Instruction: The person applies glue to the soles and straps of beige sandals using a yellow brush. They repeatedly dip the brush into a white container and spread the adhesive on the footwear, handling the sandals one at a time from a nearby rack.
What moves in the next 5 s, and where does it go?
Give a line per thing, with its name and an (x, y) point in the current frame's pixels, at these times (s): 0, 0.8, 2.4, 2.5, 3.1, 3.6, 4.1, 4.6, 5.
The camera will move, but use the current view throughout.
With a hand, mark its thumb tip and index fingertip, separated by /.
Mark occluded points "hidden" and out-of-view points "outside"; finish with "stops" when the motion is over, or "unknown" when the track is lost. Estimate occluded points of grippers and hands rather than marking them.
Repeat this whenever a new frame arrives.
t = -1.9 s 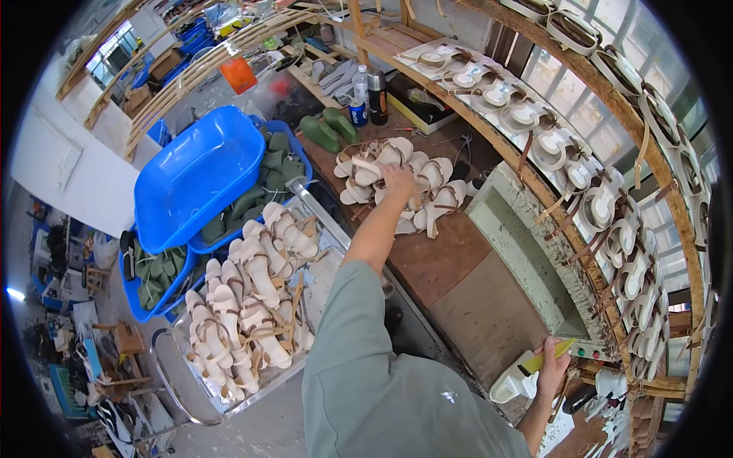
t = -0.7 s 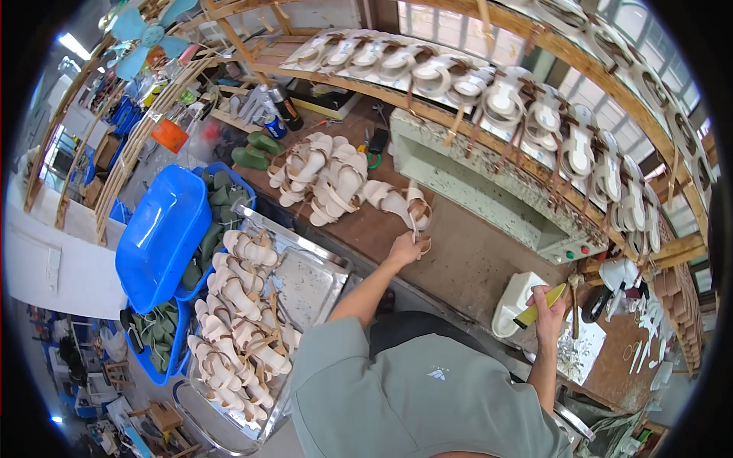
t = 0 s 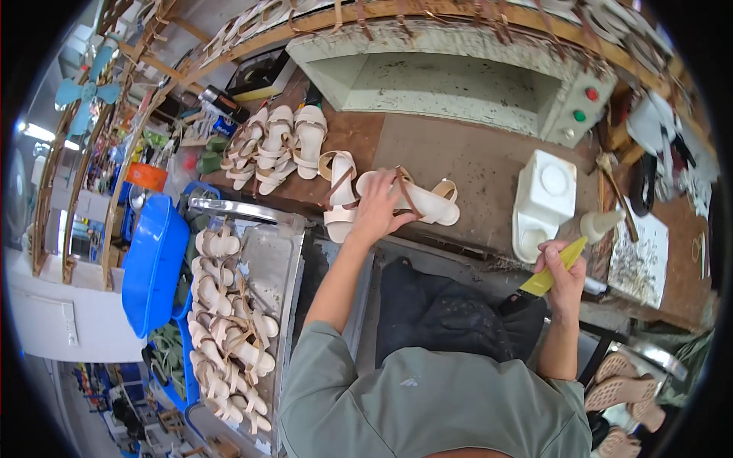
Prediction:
yellow glue brush: (553, 268) (540, 285) (551, 254) (549, 256) (543, 289) (535, 325) (539, 344) (526, 375) (515, 398)
beige sandal with brown strap: (409, 198) (445, 247) (477, 290) (477, 288) (493, 295) (489, 327) (481, 354) (481, 362) (482, 363)
left hand: (413, 216)/(403, 186) (453, 240)/(444, 242) (461, 265)/(481, 259) (462, 263)/(482, 258) (475, 265)/(502, 267) (468, 296)/(504, 295) (458, 326)/(499, 317) (465, 330)/(503, 320) (468, 332)/(503, 314)
right hand: (551, 249)/(542, 246) (519, 292)/(527, 270) (547, 255)/(548, 250) (545, 254)/(546, 249) (543, 291)/(543, 285) (533, 332)/(538, 321) (537, 350)/(538, 342) unknown

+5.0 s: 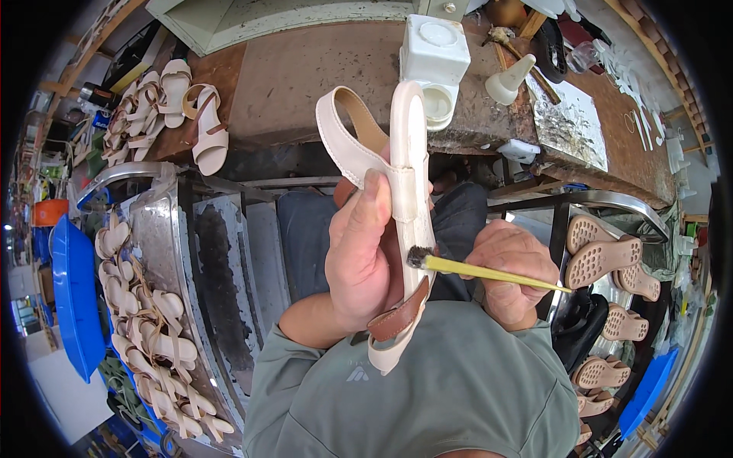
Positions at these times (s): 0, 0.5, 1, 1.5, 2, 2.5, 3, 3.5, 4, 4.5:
yellow glue brush: (486, 273) (498, 268) (499, 269) (502, 281) (505, 188) (469, 185) (530, 175) (494, 272) (488, 240) (464, 111)
beige sandal with brown strap: (407, 229) (411, 230) (409, 223) (415, 229) (318, 174) (325, 127) (289, 216) (278, 239) (276, 217) (304, 124)
left hand: (359, 177)/(410, 150) (366, 171)/(415, 152) (368, 177)/(415, 149) (359, 184)/(421, 165) (271, 146)/(304, 104) (299, 186)/(336, 135) (370, 263)/(373, 243) (377, 266)/(382, 238) (382, 244)/(382, 207) (315, 127)/(323, 118)
right hand: (481, 282)/(485, 262) (500, 280)/(500, 260) (502, 281)/(501, 260) (497, 284)/(504, 271) (504, 182)/(491, 173) (451, 174)/(451, 193) (554, 137)/(509, 153) (469, 309)/(473, 278) (473, 265)/(477, 226) (456, 111)/(455, 107)

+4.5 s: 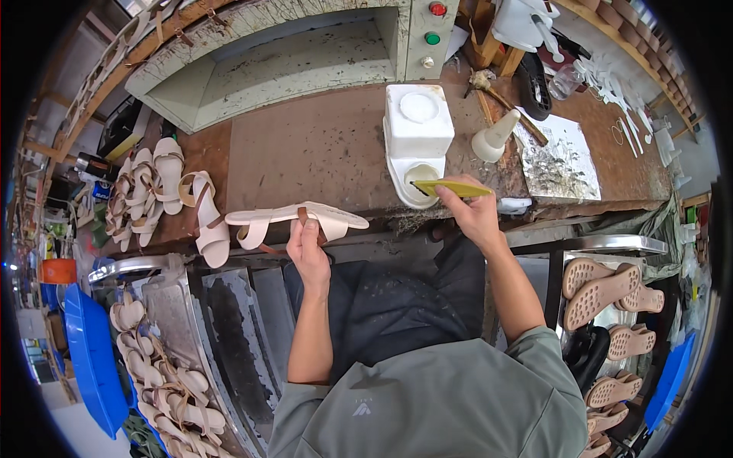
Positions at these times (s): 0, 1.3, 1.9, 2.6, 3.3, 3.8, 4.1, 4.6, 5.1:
yellow glue brush: (450, 188) (443, 322) (476, 386) (486, 375) (463, 393) (472, 386) (472, 336) (436, 221) (432, 249)
beige sandal with brown strap: (298, 220) (339, 287) (341, 318) (278, 352) (262, 344) (262, 334) (278, 319) (316, 323) (325, 302)
left hand: (309, 223)/(315, 210) (355, 347)/(363, 346) (354, 376)/(378, 341) (354, 384)/(341, 366) (365, 382)/(354, 364) (318, 361)/(321, 346) (295, 357)/(275, 290) (262, 327)/(278, 327) (301, 357)/(277, 332)
right hand: (443, 190)/(441, 185) (433, 335)/(435, 315) (472, 394)/(469, 377) (492, 392)/(487, 368) (453, 408)/(445, 395) (471, 401)/(470, 384) (498, 336)/(471, 316) (423, 183)/(404, 193) (409, 214)/(406, 229)

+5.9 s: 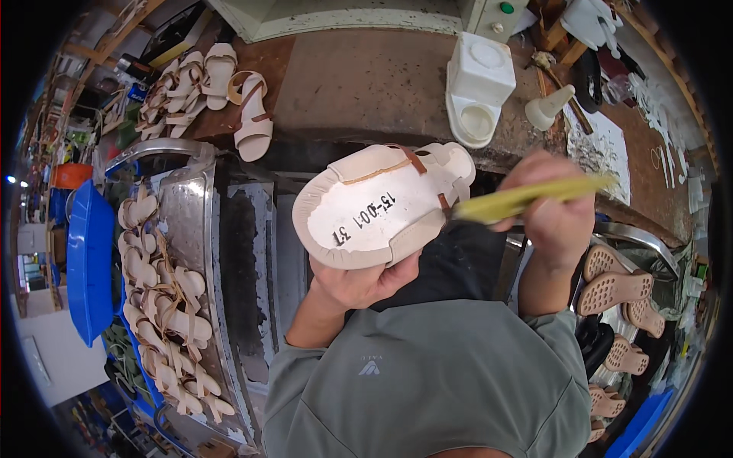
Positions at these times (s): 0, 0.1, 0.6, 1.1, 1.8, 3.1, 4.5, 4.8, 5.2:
yellow glue brush: (527, 198) (477, 253) (484, 263) (507, 258) (540, 262) (508, 336) (524, 193) (494, 186) (483, 192)
beige sandal with brown strap: (387, 202) (390, 203) (388, 202) (393, 206) (402, 206) (370, 219) (400, 155) (384, 106) (379, 109)
left hand: (405, 239)/(410, 215) (408, 246)/(414, 219) (393, 246)/(395, 214) (377, 251)/(383, 216) (384, 255)/(385, 218) (397, 247)/(394, 215) (366, 180)/(358, 152) (323, 115)/(291, 80) (426, 177)/(421, 122)
right hand: (539, 209)/(520, 174) (465, 275)/(457, 245) (478, 269)/(473, 253) (491, 275)/(501, 257) (525, 297)/(524, 281) (496, 355)/(494, 336) (523, 181)/(497, 189) (480, 169)/(474, 184) (470, 170)/(462, 185)

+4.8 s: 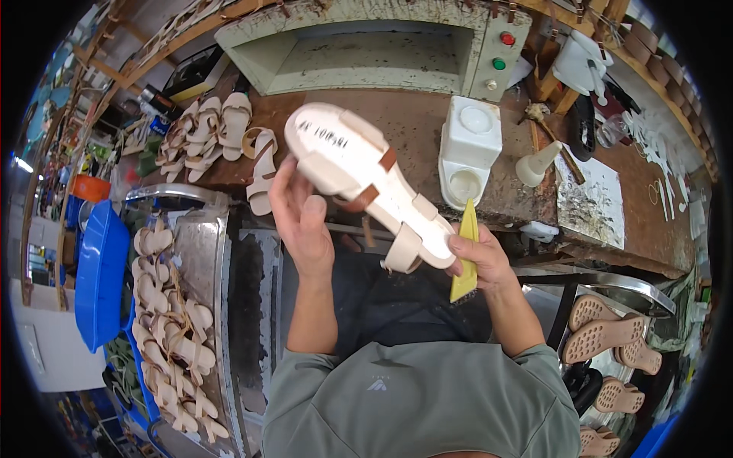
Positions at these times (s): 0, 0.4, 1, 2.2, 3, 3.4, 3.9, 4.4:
yellow glue brush: (466, 254) (457, 260) (499, 198) (470, 239) (493, 301) (491, 300) (496, 343) (515, 294)
beige sandal with brown strap: (370, 183) (365, 188) (363, 209) (412, 218) (423, 228) (426, 235) (430, 233) (434, 241)
left hand: (314, 198)/(290, 159) (400, 251)/(402, 198) (358, 226)/(369, 229) (415, 278)/(416, 287) (427, 305)/(421, 305) (426, 305)/(422, 307) (425, 302)/(422, 307) (434, 336)/(419, 329)
right hand: (453, 240)/(449, 253) (445, 240)/(438, 254) (491, 198)/(489, 193) (455, 246)/(464, 229) (479, 309)/(486, 293) (478, 306)/(483, 291) (478, 348)/(491, 333) (507, 304)/(508, 288)

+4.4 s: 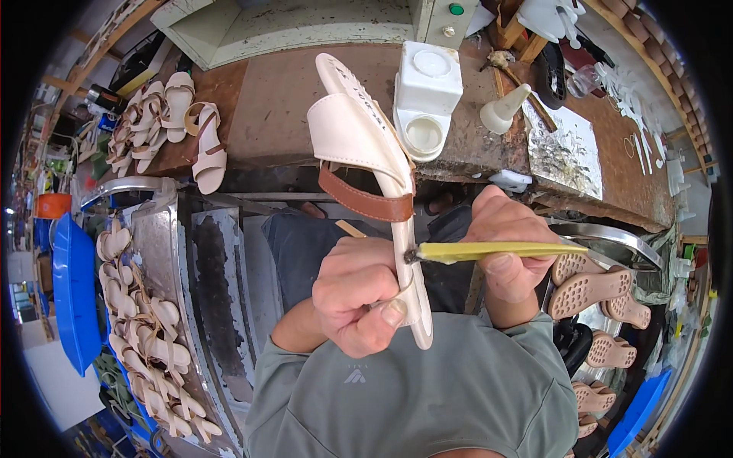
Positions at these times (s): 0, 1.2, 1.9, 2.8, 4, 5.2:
yellow glue brush: (493, 250) (474, 238) (485, 233) (480, 230) (388, 250) outside
beige sandal with brown strap: (384, 192) (384, 193) (386, 201) (360, 193) (282, 161) outside
left hand: (397, 309)/(379, 302) (405, 293)/(389, 294) (412, 296)/(388, 301) (378, 290)/(363, 290) (274, 240)/(300, 227) outside
right hand: (484, 263)/(483, 243) (452, 253)/(468, 227) (490, 247)/(476, 229) (466, 259)/(465, 230) (359, 235)/(351, 254) outside

